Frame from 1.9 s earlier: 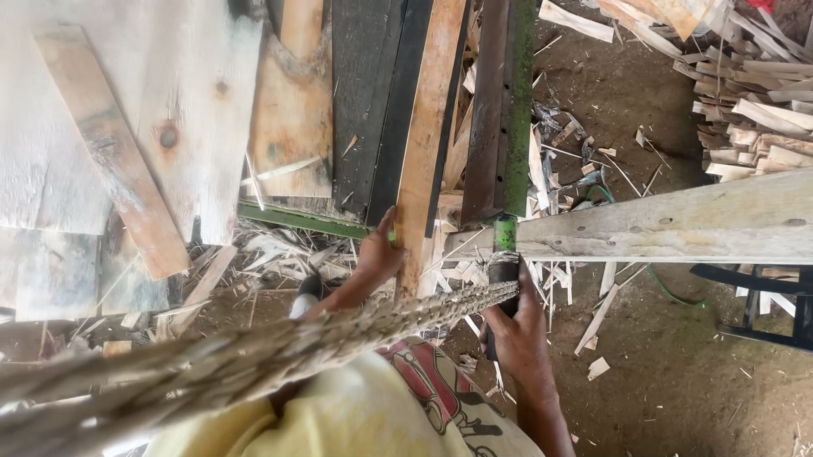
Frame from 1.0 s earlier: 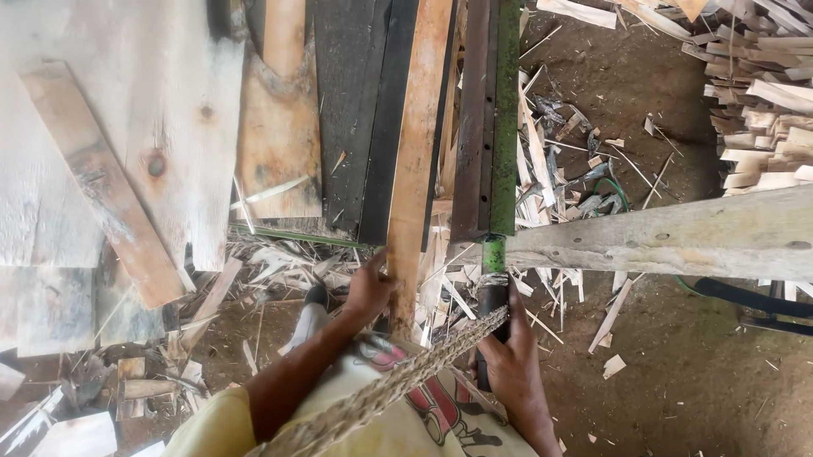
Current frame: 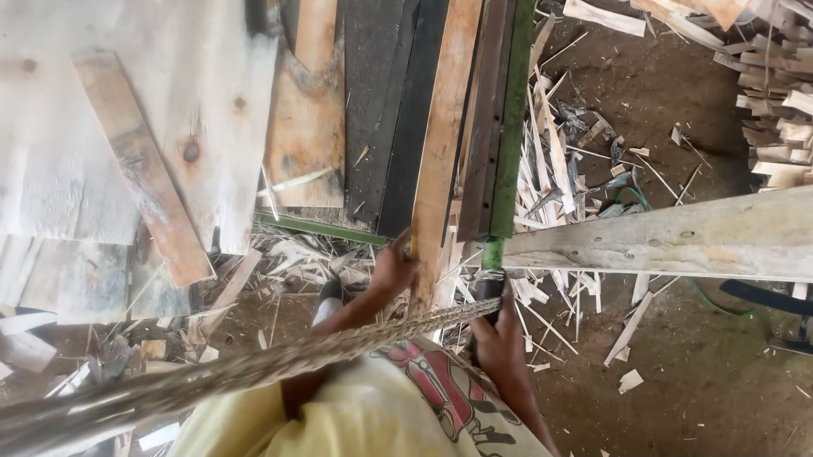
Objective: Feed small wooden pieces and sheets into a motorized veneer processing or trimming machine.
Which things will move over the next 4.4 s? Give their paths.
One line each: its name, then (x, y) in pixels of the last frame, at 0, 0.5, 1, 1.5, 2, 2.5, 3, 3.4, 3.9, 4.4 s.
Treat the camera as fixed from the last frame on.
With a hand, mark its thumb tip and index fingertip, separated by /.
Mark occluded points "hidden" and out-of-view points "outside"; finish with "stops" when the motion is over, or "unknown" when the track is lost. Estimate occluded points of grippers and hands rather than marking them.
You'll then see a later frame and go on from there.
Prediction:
long orange veneer strip: (445, 127) (457, 119) (456, 127) (457, 134) (457, 148) (462, 140) (464, 178) (475, 184) (361, 106) (275, 145)
green cutter blade with handle: (499, 121) (501, 123) (498, 135) (494, 148) (513, 161) (496, 159) (528, 182) (528, 182) (529, 190) (544, 201)
left hand: (418, 264)/(409, 227) (434, 214)/(437, 192) (437, 188)/(435, 162) (438, 177)/(442, 152) (435, 180)/(434, 147) (441, 181)/(441, 154) (425, 234)/(424, 235) (452, 153)/(449, 139) (378, 133)/(377, 126) (347, 152)/(339, 148)
right hand: (473, 312)/(501, 271) (470, 307)/(496, 272) (470, 305)/(503, 268) (466, 297)/(499, 264) (492, 304)/(526, 258) (463, 306)/(491, 276) (438, 306)/(428, 301) (441, 310)/(444, 311) (506, 278)/(510, 263) (509, 322)/(545, 277)

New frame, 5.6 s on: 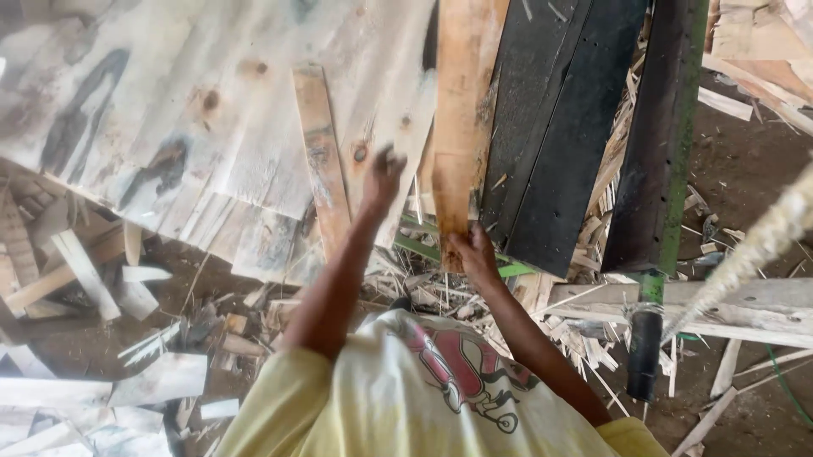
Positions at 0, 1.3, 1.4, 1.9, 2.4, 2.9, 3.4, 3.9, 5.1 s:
long orange veneer strip: (465, 89) (401, 97) (449, 97) stops
long tan veneer strip: hidden (508, 36) (508, 36) (508, 36) (508, 36) outside outside (608, 62) (475, 134)
wide notched veneer piece: hidden (454, 139) (450, 129) (420, 99) (442, 145) (428, 148) (444, 145) (491, 151) (520, 154)
green cutter blade with handle: (661, 133) (661, 133) (661, 133) (661, 133) (661, 133) (661, 133) (661, 133) (661, 133) (676, 208)
left hand: (408, 160)/(396, 146) (375, 225)/(350, 192) (394, 218)/(369, 181) (375, 202)/(370, 202) (402, 223)/(390, 190) (391, 211)/(386, 198) (397, 211)/(393, 219) (425, 218)/(439, 202) (452, 167)/(445, 165)
right hand: (450, 236)/(462, 226) (435, 195)/(445, 192) (423, 181)/(430, 177) (448, 154)/(459, 144) (461, 136)/(455, 144) (445, 142)/(475, 146) (452, 130)/(475, 118) (508, 197)/(504, 190) (569, 342)/(589, 308)

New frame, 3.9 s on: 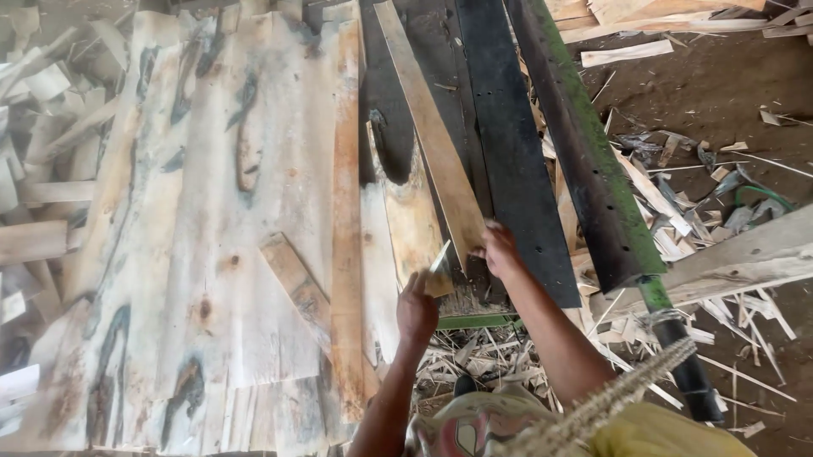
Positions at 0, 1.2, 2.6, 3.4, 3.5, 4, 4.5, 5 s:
long tan veneer strip: (428, 127) (378, 232) (471, 184) (519, 193) (522, 192) (522, 177) (513, 175) (506, 178)
green cutter blade with handle: (582, 146) (562, 189) (560, 171) (555, 184) (558, 183) (552, 178) (548, 180) (545, 184)
left hand: (420, 289)/(423, 268) (418, 231)/(413, 232) (468, 234)/(463, 233) (505, 290)/(490, 266) (508, 284)/(485, 254) (513, 263)/(494, 234) (504, 249)/(492, 222) (502, 245)/(492, 220)
right hand: (479, 224)/(474, 220) (593, 333)/(595, 288) (589, 328)/(593, 309) (590, 335)/(594, 316) (591, 334)/(595, 313) (593, 340)/(599, 302) stops

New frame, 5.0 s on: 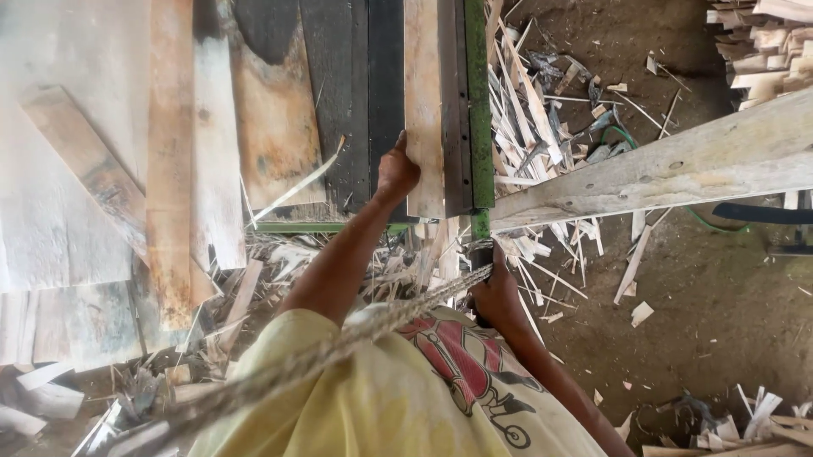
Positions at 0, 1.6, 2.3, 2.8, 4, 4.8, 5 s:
long orange veneer strip: (169, 133) (169, 133) (169, 133) (169, 133) (169, 133) (169, 149) (118, 176)
long tan veneer strip: (423, 89) (393, 97) (356, 64) (219, 49) (101, 222) (143, 122) (154, 130)
green cutter blade with handle: (469, 104) (467, 84) stops
left hand: (407, 161)/(401, 128) (381, 235)/(384, 225) (340, 212)/(344, 199) (235, 241)/(227, 230) (135, 283)/(137, 282) (238, 273)/(238, 254) (253, 274)/(252, 256)
right hand: (475, 277)/(494, 238) (442, 278)/(455, 244) (403, 258)/(408, 237) (346, 262)/(348, 238) (266, 286)/(265, 262) (310, 248)/(320, 202) (309, 276)/(315, 222)

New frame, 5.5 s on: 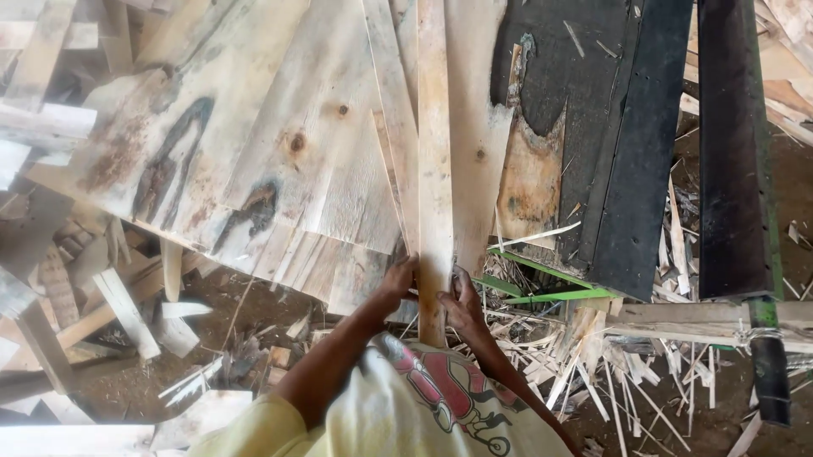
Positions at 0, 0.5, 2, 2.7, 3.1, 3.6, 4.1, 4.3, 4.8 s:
long tan veneer strip: (398, 121) (424, 116) hidden hidden hidden hidden hidden hidden hidden
short stained veneer slat: (386, 171) (386, 171) (386, 171) (386, 171) (393, 184) (336, 195) outside hidden hidden
left hand: (415, 251)/(425, 258) (420, 179)/(424, 194) (185, 300)/(183, 296) (388, 286)/(381, 255) (402, 262)/(387, 238) (381, 269)/(372, 256) (16, 331)/outside outside (350, 308)/(344, 284)
right hand: (440, 293)/(457, 269) (494, 345)/(499, 311) (262, 340)/(253, 325) (429, 308)/(435, 292) (427, 282)/(429, 274) (413, 289)/(404, 281) (73, 264)/(73, 240) (17, 346)/outside unknown

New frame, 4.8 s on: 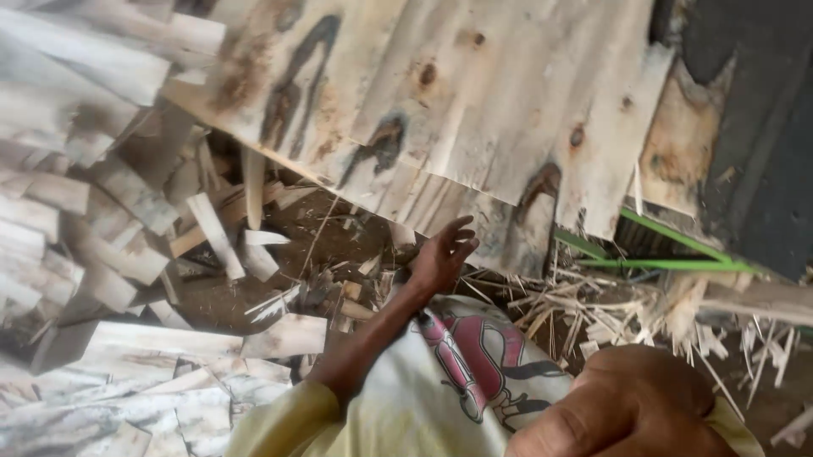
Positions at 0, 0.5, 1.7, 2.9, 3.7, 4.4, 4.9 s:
wide notched veneer piece: (683, 146) (683, 146) (599, 170) (675, 261) (672, 210) (659, 218) (666, 226)
left hand: (473, 244)/(468, 222) (520, 268)/(511, 239) (495, 235)/(488, 235) (621, 310)/(614, 293) (650, 283)/(638, 271) (630, 239)/(631, 236) (644, 234)/(652, 218)

